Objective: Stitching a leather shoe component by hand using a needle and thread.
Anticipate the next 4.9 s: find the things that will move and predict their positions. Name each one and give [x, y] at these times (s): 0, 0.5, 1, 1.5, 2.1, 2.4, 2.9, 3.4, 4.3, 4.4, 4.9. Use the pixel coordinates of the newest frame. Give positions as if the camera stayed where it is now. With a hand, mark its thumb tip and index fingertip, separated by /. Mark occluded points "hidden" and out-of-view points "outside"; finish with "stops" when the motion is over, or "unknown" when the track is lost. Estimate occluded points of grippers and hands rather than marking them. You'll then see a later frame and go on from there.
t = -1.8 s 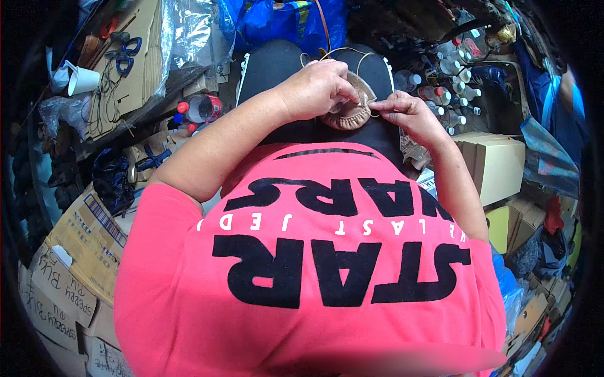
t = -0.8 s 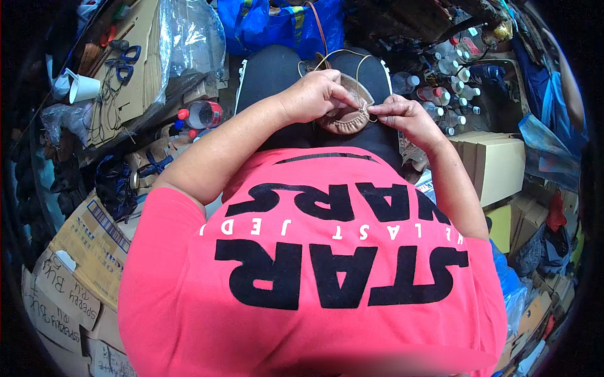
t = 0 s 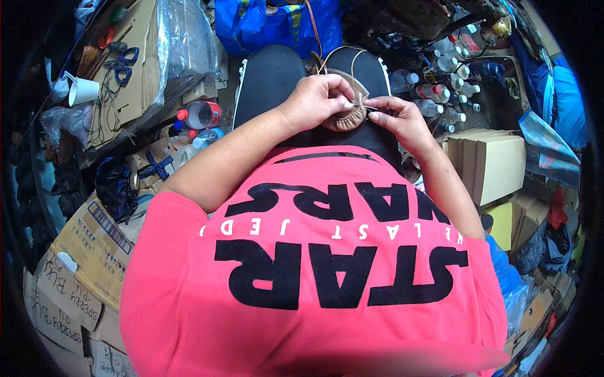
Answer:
brown leather shoe upper: [346, 106] [341, 102] [344, 106] [340, 107] [335, 103] [340, 104] [327, 98] [327, 98] [327, 98] [319, 96] [328, 90]
tan thread with needles: [360, 105] [358, 106] [367, 106] [357, 91] [354, 107] [360, 107] [358, 103] [344, 103] [338, 91] [336, 89] [346, 87]
left hand: [349, 106]/[350, 101] [334, 105]/[329, 102] [345, 105]/[344, 100] [339, 102]/[340, 99] [321, 110]/[325, 105] [333, 106]/[337, 101] [205, 89]/[207, 90] [240, 92]/[240, 101] [231, 112]/[223, 107] [216, 108]/[209, 103] [133, 92]/[127, 78]
right hand: [370, 117]/[364, 105] [374, 115]/[376, 112] [403, 106]/[408, 105] [371, 107]/[368, 103] [374, 111]/[373, 106] [374, 108]/[374, 104] [433, 103]/[433, 105] [439, 62]/[426, 82] [543, 123]/[534, 127] [492, 141]/[483, 141] [486, 157]/[481, 149]

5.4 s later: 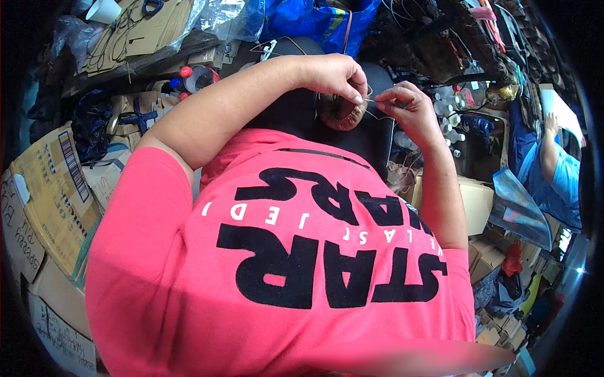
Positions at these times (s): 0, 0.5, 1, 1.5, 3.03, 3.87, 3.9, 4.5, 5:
brown leather shoe upper: [342, 107] [342, 108] [342, 112] [342, 116] [346, 106] [349, 103] [348, 104] [355, 109] [349, 122]
tan thread with needles: [371, 100] [368, 109] [364, 111] [360, 114] [369, 105] [344, 88] [344, 88] [344, 88] [379, 124]
left hand: [357, 101]/[359, 97] [362, 106]/[364, 107] [350, 108]/[364, 114] [349, 115]/[366, 118] [343, 40]/[347, 68] [315, 123]/[327, 107] [316, 126]/[329, 109] [332, 140]/[341, 124] [372, 124]/[370, 114]
right hand: [383, 107]/[380, 99] [375, 118]/[374, 110] [376, 125]/[373, 116] [378, 117]/[370, 115] [427, 96]/[420, 113] [369, 92]/[372, 86] [361, 97]/[367, 94] [366, 118]/[372, 118] [373, 136]/[381, 140]

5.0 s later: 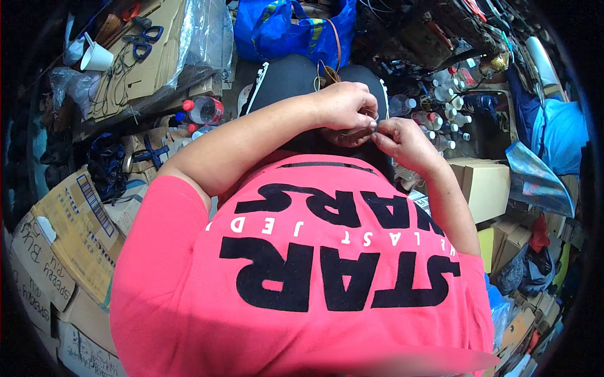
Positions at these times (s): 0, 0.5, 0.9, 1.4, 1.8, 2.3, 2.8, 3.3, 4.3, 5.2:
tan thread with needles: [377, 124] [380, 128] [373, 125] [370, 122] [371, 121] [372, 121] [368, 122] [371, 125] [362, 129] [364, 130]
left hand: [372, 125]/[368, 117] [369, 115]/[366, 113] [364, 116]/[370, 116] [364, 115]/[371, 115] [366, 117]/[372, 116] [362, 120]/[371, 118] [359, 121]/[368, 118] [359, 121]/[369, 119] [334, 126]/[340, 123] [338, 119]/[351, 118]
right hand: [376, 137]/[384, 140] [396, 141]/[392, 136] [387, 134]/[381, 126] [381, 135]/[378, 126] [384, 133]/[381, 127] [390, 131]/[380, 123] [378, 133]/[374, 125] [384, 136]/[377, 127] [378, 147]/[373, 135] [381, 140]/[370, 131]

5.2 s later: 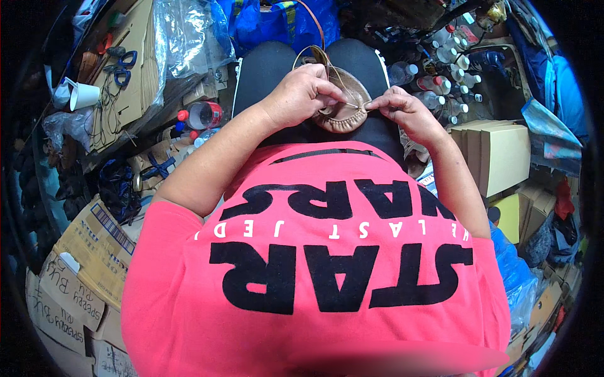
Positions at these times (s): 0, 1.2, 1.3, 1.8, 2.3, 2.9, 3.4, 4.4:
left hand: [331, 101]/[344, 98] [330, 113]/[345, 105] [329, 113]/[345, 105] [340, 105]/[352, 102] [333, 106]/[342, 102] [328, 107]/[341, 103] [344, 104]/[349, 99] [336, 109]/[336, 104]
right hand: [383, 115]/[369, 107] [379, 123]/[367, 110] [379, 122]/[367, 109] [378, 118]/[365, 108] [377, 120]/[367, 107] [378, 120]/[366, 107] [373, 114]/[365, 101] [385, 124]/[389, 120]

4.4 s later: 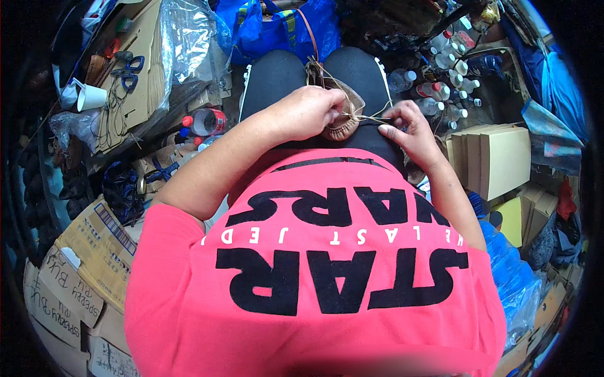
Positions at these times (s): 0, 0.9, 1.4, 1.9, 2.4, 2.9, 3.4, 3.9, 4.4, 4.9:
brown leather shoe upper: [343, 111] [336, 112] [327, 106] [327, 106] [327, 106] [335, 108] [335, 110] [337, 115] stops
tan thread with needles: [363, 117] [352, 108] [351, 113] [351, 109] [350, 101] [367, 95] [363, 104] [364, 110] [359, 106] [359, 111]
left hand: [335, 115]/[335, 111] [333, 116]/[335, 113] [209, 61]/[213, 64] [252, 109]/[244, 104] [131, 103]/[126, 94] [351, 101]/[354, 90] [347, 105]/[358, 101] [345, 112]/[362, 109] [343, 108]/[359, 107] [338, 115]/[359, 112]
right hand: [383, 129]/[387, 125] [372, 120]/[366, 115] [457, 79]/[449, 80] [416, 130]/[410, 128] [483, 161]/[480, 155] [381, 99]/[376, 92] [372, 114]/[369, 106] [379, 116]/[369, 112] [374, 117]/[366, 107] [376, 113]/[364, 112]

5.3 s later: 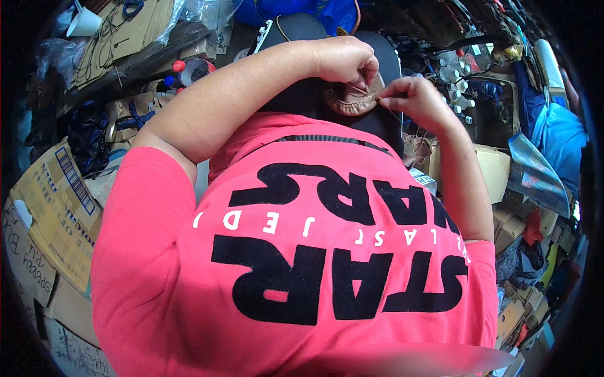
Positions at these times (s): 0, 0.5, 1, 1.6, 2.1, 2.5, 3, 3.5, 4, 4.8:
brown leather shoe upper: [353, 94] [359, 84] [354, 77] [354, 77] [354, 77] [354, 77] [358, 80] [363, 80] [368, 83] [356, 88]
tan thread with needles: [371, 95] [376, 91] [368, 89] [380, 84] [377, 86] [378, 84] [362, 73] [362, 73] [389, 103] [390, 90]
left hand: [355, 85]/[365, 83] [334, 87]/[338, 72] [355, 38]/[352, 45] [349, 12]/[340, 39] [327, 10]/[328, 38] [236, 34]/[239, 13] [332, 99]/[337, 88] [354, 120]/[354, 99] [351, 121]/[350, 105] [377, 84]/[378, 80]
right hand: [385, 102]/[382, 98] [403, 100]/[389, 110] [374, 127]/[378, 122] [438, 71]/[433, 94] [438, 81]/[432, 99] [449, 97]/[450, 81] [376, 92]/[382, 93] [378, 90]/[383, 96] [390, 113]/[403, 118] [422, 124]/[416, 114]

